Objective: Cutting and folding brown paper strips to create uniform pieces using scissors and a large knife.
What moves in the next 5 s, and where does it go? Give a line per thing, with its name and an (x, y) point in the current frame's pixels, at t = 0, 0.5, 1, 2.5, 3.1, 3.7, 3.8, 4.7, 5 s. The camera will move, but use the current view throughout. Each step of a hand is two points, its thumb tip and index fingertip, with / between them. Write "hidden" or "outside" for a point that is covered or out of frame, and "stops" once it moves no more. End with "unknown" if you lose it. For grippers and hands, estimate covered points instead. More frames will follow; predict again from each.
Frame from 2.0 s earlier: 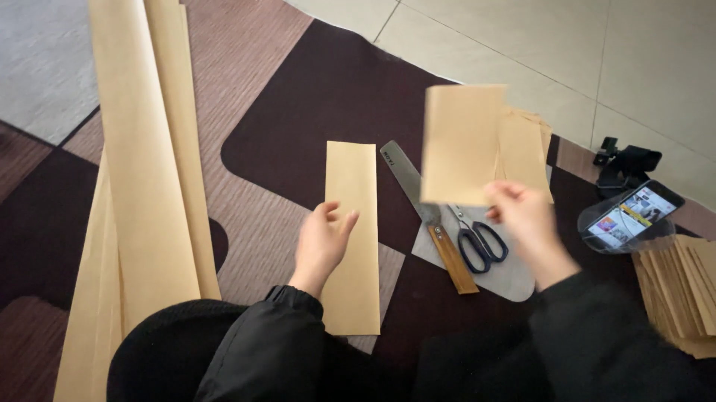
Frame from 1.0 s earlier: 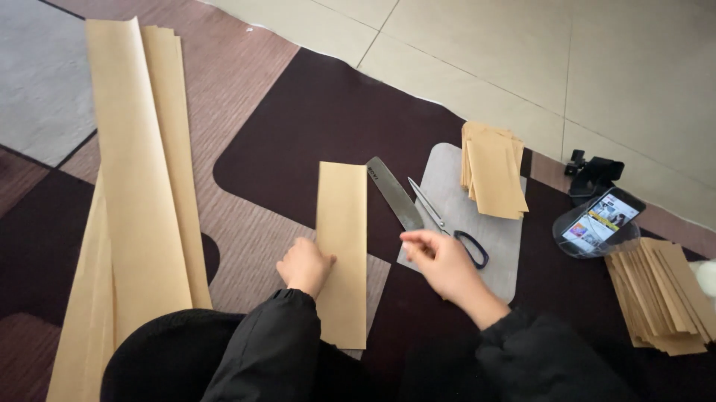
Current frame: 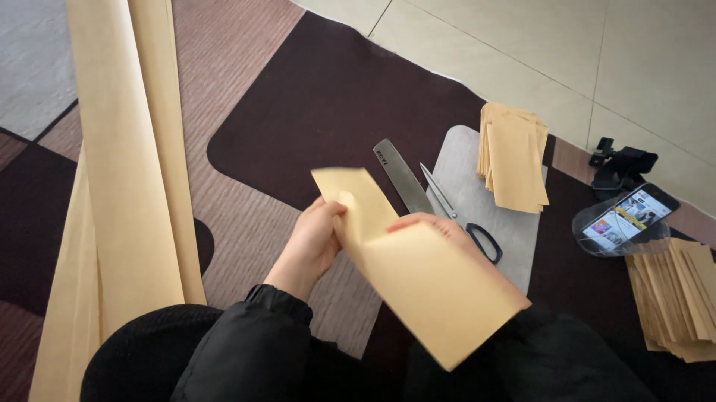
short brown paper strip: (403, 262) (370, 264) (383, 265) (418, 230) (414, 232) (414, 233) (414, 233) (392, 202) (387, 256)
left hand: (345, 203)/(339, 192) (350, 204)/(353, 202) (355, 204)/(344, 171) (400, 239)/(405, 219) (399, 235)/(398, 222) (398, 235)/(397, 221) (396, 236)/(396, 222) (328, 173)/(330, 181) (370, 208)/(358, 212)
right hand: (407, 251)/(390, 226) (390, 272)/(372, 231) (390, 278)/(384, 215) (454, 190)/(457, 183) (452, 190)/(452, 183) (451, 191)/(451, 183) (452, 190)/(452, 183) (450, 193)/(450, 189) (443, 198)/(447, 182)

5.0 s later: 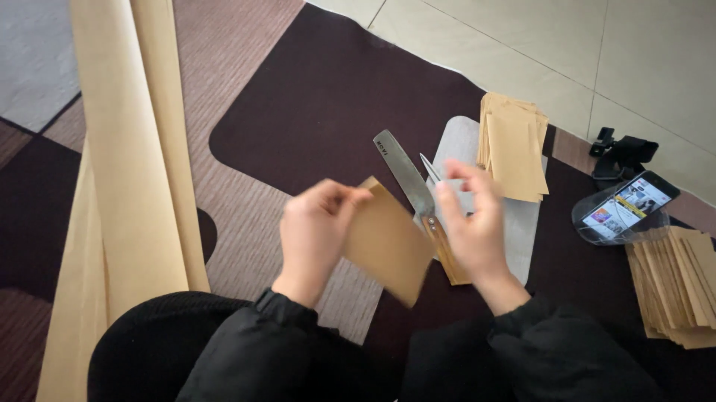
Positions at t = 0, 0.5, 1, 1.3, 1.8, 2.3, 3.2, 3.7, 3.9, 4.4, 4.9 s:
short brown paper strip: (386, 242) (406, 319) (391, 269) (376, 238) (346, 221) (286, 186) (276, 185) (318, 197) (339, 181) (343, 185) (348, 179)
large knife with wooden handle: (423, 204) (423, 204) (423, 204) (423, 204) (419, 202) (378, 157) (366, 177) (373, 186) (382, 179) (418, 173) (405, 205)
left hand: (369, 195)/(357, 200) (391, 259)/(369, 266) (371, 221)/(363, 222) (355, 208)/(361, 211) (310, 182)/(324, 183) (233, 173)/(248, 173) (223, 170)/(238, 170) (287, 174)/(292, 176) (303, 184)/(308, 189) (305, 188)/(312, 191) (311, 193)/(320, 195)
right hand: (441, 185)/(445, 169) (415, 244)/(413, 253) (423, 215)/(432, 225) (466, 185)/(432, 201) (416, 245)/(432, 246) (411, 211)/(426, 180) (407, 222)/(417, 189) (409, 224)/(415, 184) (413, 218)/(416, 189) (434, 205)/(445, 191) (396, 212)/(383, 221)

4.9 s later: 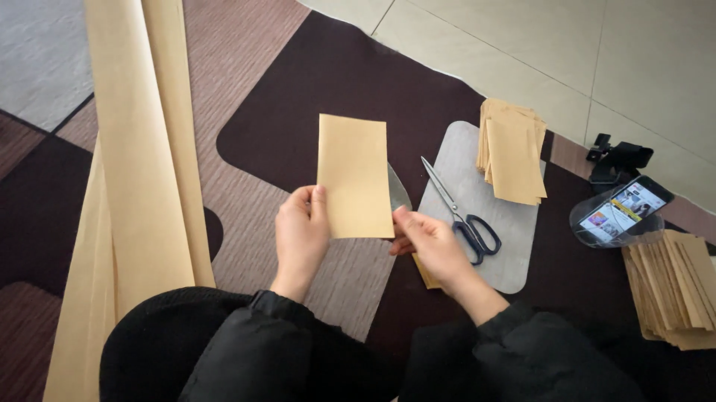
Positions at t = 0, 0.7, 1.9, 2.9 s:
short brown paper strip: (355, 176) (524, 157) (532, 158) (532, 158)
long brown paper strip: (139, 162) (139, 162) (147, 180) (404, 228)
left hand: (317, 191)/(326, 194) (338, 208)/(336, 214) (121, 232)/(107, 229) (360, 230)/(380, 216)
right hand: (399, 210)/(387, 220) (547, 182)/(549, 185) (421, 226)/(430, 218) (424, 201)/(410, 186)

